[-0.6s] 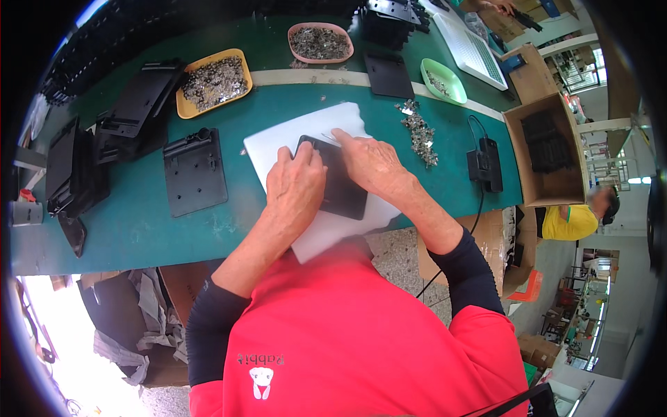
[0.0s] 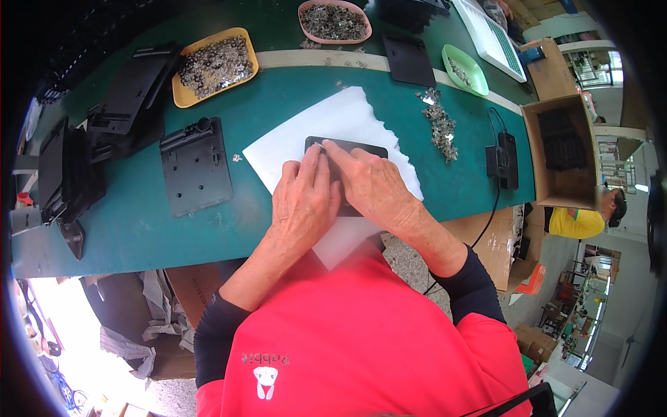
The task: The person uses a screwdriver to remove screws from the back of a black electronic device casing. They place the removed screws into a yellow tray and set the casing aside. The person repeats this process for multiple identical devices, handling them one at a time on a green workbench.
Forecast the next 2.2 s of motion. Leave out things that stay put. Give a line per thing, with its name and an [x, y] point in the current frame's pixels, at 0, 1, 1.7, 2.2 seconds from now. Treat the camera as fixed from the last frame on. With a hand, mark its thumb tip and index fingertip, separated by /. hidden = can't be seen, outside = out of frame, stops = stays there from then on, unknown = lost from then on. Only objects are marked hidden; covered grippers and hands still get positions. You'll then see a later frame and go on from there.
right hand: [342, 177]/[332, 143] [339, 170]/[335, 153] [359, 154]/[342, 141] [353, 162]/[339, 140]

